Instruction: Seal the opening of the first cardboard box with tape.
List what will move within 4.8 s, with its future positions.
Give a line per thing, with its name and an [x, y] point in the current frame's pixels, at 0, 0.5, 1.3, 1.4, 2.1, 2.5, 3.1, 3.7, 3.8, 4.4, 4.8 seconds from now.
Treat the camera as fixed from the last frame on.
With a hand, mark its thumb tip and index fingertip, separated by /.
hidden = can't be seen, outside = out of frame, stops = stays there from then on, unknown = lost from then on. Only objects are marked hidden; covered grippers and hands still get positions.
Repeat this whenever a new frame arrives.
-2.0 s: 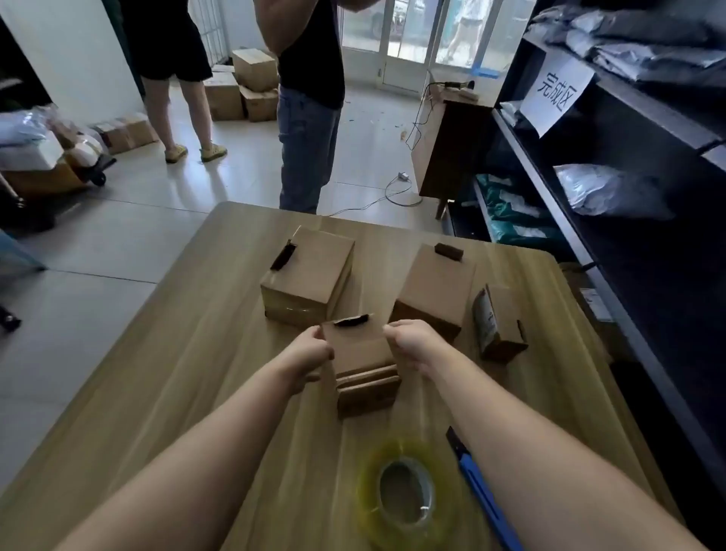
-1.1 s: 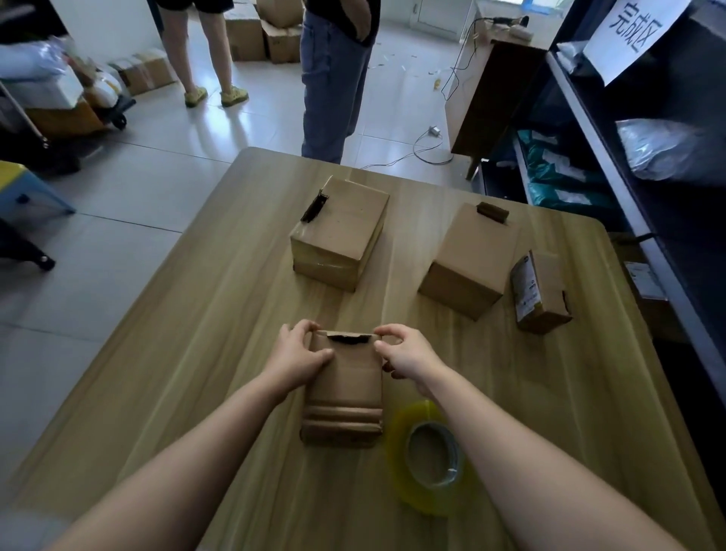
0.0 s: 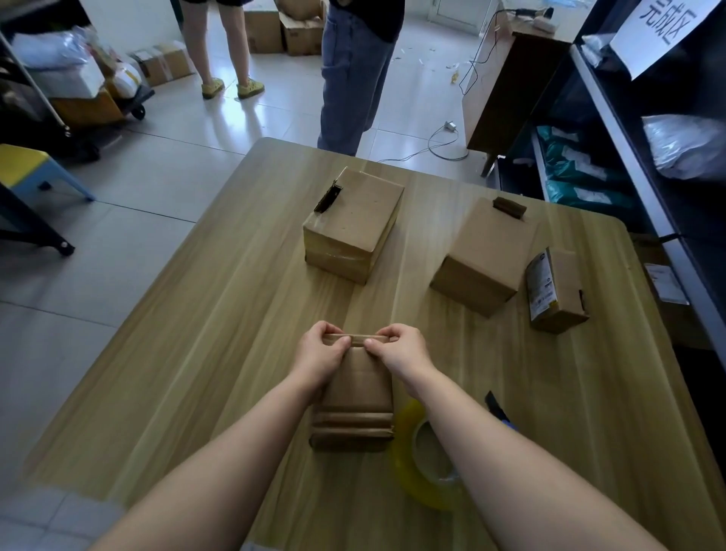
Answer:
yellowish packing tape roll: [437, 453] [437, 453] [437, 453] [437, 453] [437, 453] [437, 453] [437, 453] [440, 430] [439, 413] [445, 348] [431, 337]
left hand: [348, 334]/[342, 336] [343, 335]/[345, 335] [335, 334]/[330, 335] [336, 334]/[331, 334] [338, 335]/[330, 336] [338, 335]/[330, 337] [334, 313]/[318, 312] [358, 319]/[355, 309] [362, 318]/[364, 312] [387, 308]/[397, 322] [375, 296]/[374, 311]
right hand: [361, 338]/[371, 336] [368, 335]/[372, 337] [376, 340]/[377, 338] [376, 340]/[376, 339] [349, 337]/[372, 340] [367, 344]/[378, 338] [416, 363]/[423, 371] [418, 481]/[431, 457] [425, 434]/[440, 427] [451, 358]/[452, 358] [428, 333]/[426, 330]

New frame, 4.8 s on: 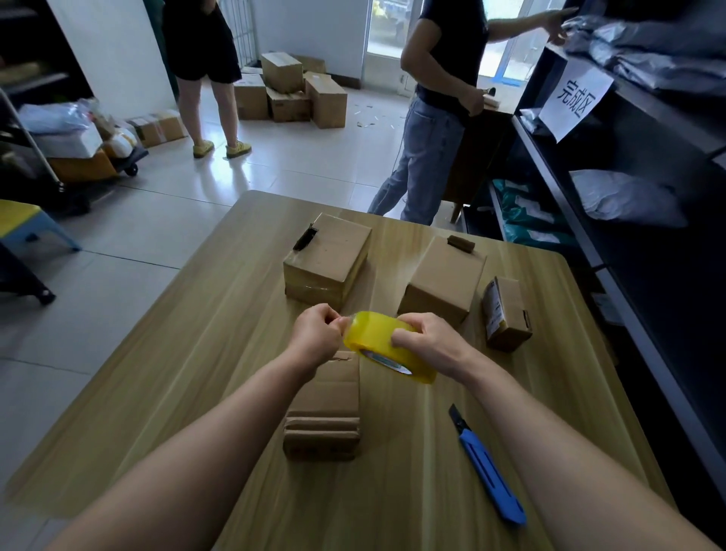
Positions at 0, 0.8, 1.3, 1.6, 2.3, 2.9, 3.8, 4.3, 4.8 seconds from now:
yellowish packing tape roll: [390, 347] [409, 351] [408, 362] [400, 365] [395, 366] stops
left hand: [343, 314]/[342, 326] [326, 316]/[322, 327] [311, 338]/[309, 349] [302, 346]/[298, 353] [294, 352]/[293, 359] [295, 351]/[293, 357] [298, 354]/[280, 356] [306, 342]/[283, 360] [328, 357]/[288, 351]
right hand: [383, 336]/[384, 338] [358, 328]/[394, 325] [369, 327]/[392, 331] [358, 338]/[384, 339] [351, 343]/[380, 347] stops

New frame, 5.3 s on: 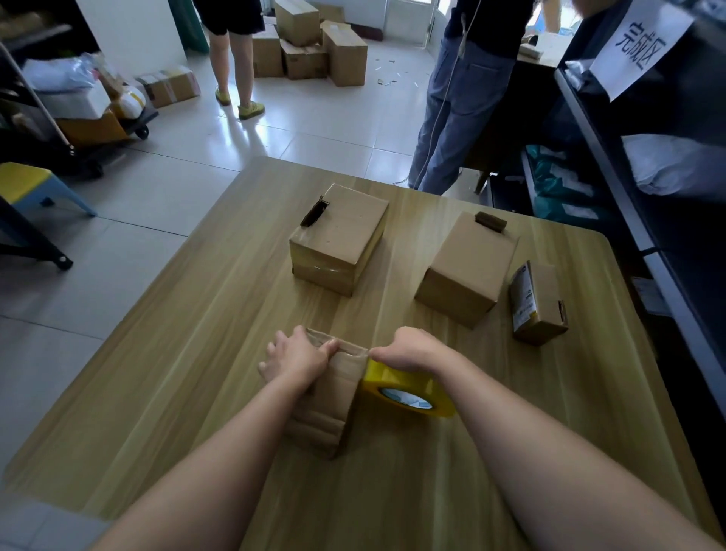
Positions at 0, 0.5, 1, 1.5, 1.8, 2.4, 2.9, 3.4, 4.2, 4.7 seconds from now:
small creased cardboard box: [320, 393] [308, 373] [301, 365] [300, 365] [300, 363] [294, 378] stops
yellowish packing tape roll: [410, 386] [399, 403] [383, 419] [394, 450] [389, 446] [390, 441] [391, 444] [386, 448] [333, 506] [331, 508]
blue utility knife: hidden hidden hidden hidden hidden hidden [507, 485] [425, 407] [339, 397] [364, 448]
left hand: [336, 337]/[302, 331] [344, 367]/[327, 333] [338, 363]/[327, 327] [333, 366]/[326, 326] [329, 376]/[325, 348] [372, 391]/[369, 401] [376, 397]/[372, 397] [377, 404]/[371, 397] [334, 440]/[334, 432] [332, 439]/[328, 433]
right hand: [370, 348]/[393, 351] [358, 370]/[383, 368] [355, 374]/[372, 377] [351, 390]/[375, 396] [361, 385]/[375, 396] [389, 373]/[391, 403] [488, 448]/[498, 428] [396, 386]/[399, 366] [328, 372]/[323, 370] [344, 404]/[347, 411]

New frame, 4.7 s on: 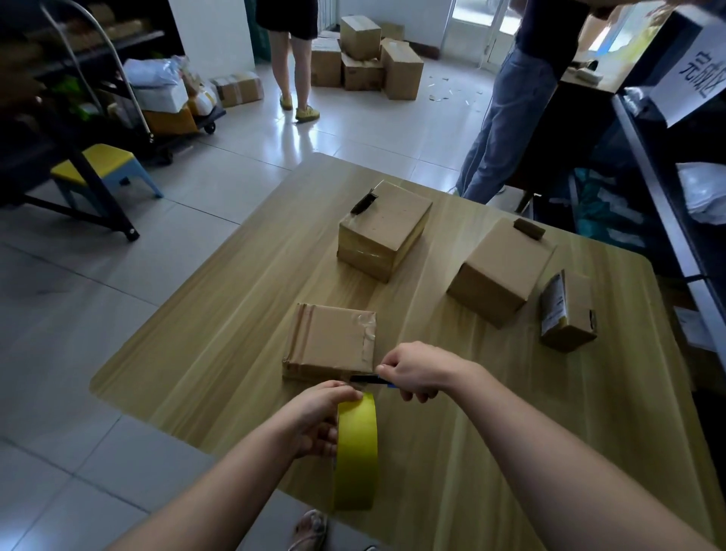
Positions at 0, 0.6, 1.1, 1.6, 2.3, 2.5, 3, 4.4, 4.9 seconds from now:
yellowish packing tape roll: [355, 450] [354, 449] [352, 454] [351, 457] [345, 468] [346, 469] [363, 465] [405, 313] [403, 327]
blue utility knife: [397, 382] [406, 369] [418, 356] [376, 357] [379, 373] [384, 381] [407, 386] [449, 431] [449, 431]
left hand: [362, 393]/[358, 388] [359, 395]/[355, 397] [358, 402]/[357, 401] [360, 404]/[358, 400] [364, 422]/[366, 403] [367, 424]/[369, 404] [381, 412]/[381, 402] [408, 272]/[412, 265] [387, 271]/[385, 278]
right hand: [376, 364]/[377, 374] [373, 363]/[384, 378] [393, 377]/[412, 370] [348, 378]/[360, 362] [352, 380]/[357, 374] [360, 401]/[361, 392] [370, 386]/[377, 382] [392, 282]/[412, 267] [382, 293]/[408, 276]

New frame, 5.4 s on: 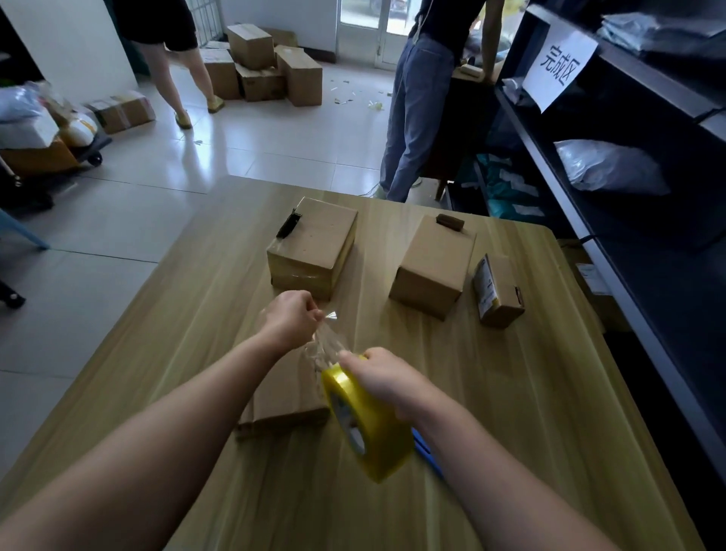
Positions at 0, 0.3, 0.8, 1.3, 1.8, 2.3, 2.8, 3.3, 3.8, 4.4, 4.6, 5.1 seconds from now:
small creased cardboard box: [286, 393] [286, 393] [286, 393] [286, 393] [286, 393] [286, 393] [286, 393] [280, 385] [277, 381] [278, 382] [276, 382] [280, 372]
yellowish packing tape roll: [366, 420] [351, 449] [364, 400] [360, 382] [365, 396] [361, 400] [361, 402] [360, 407] [357, 409] [359, 408] [358, 407] [346, 354]
left hand: [322, 309]/[317, 318] [309, 346]/[301, 355] [284, 336]/[279, 347] [268, 315]/[265, 327] [264, 318]/[262, 328] [263, 324]/[262, 333] [268, 329]/[267, 337] [275, 334]/[261, 341] [292, 321]/[288, 318] [324, 414]/[296, 323] [318, 401]/[299, 322] [308, 368]/[284, 306]
right hand: [342, 346]/[359, 356] [337, 383]/[338, 400] [333, 354]/[337, 361] [341, 327]/[340, 344] [338, 340]/[351, 355] [336, 344]/[348, 358] [337, 346]/[350, 360] [337, 353]/[350, 370] [339, 354]/[348, 377] [339, 353]/[348, 370] [329, 356]/[348, 368] [326, 347]/[332, 303]

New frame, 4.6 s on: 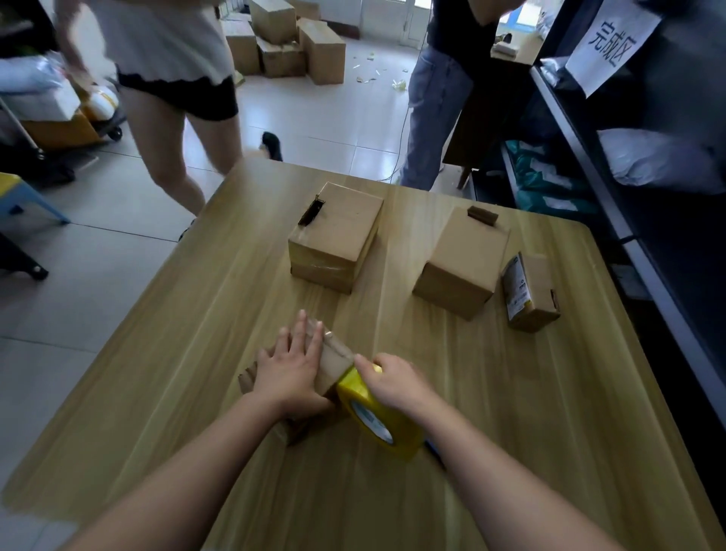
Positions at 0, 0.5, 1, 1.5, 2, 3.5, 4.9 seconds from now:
small creased cardboard box: [295, 382] [299, 371] [282, 375] [281, 371] [273, 373] [265, 377] [251, 381]
yellowish packing tape roll: [379, 411] [371, 357] [383, 374] [370, 389] [360, 392] [328, 349] [343, 404]
left hand: [337, 401]/[320, 317] [328, 367]/[304, 299] [303, 363]/[295, 313] [286, 362]/[292, 319] [277, 365]/[289, 327] [291, 361]/[300, 301] [251, 363]/[266, 318]
right hand: [350, 356]/[369, 368] [349, 350]/[357, 301] [350, 366]/[350, 314] [333, 368]/[324, 337] [321, 373]/[313, 343] [304, 345]/[314, 294] [303, 384]/[306, 349]

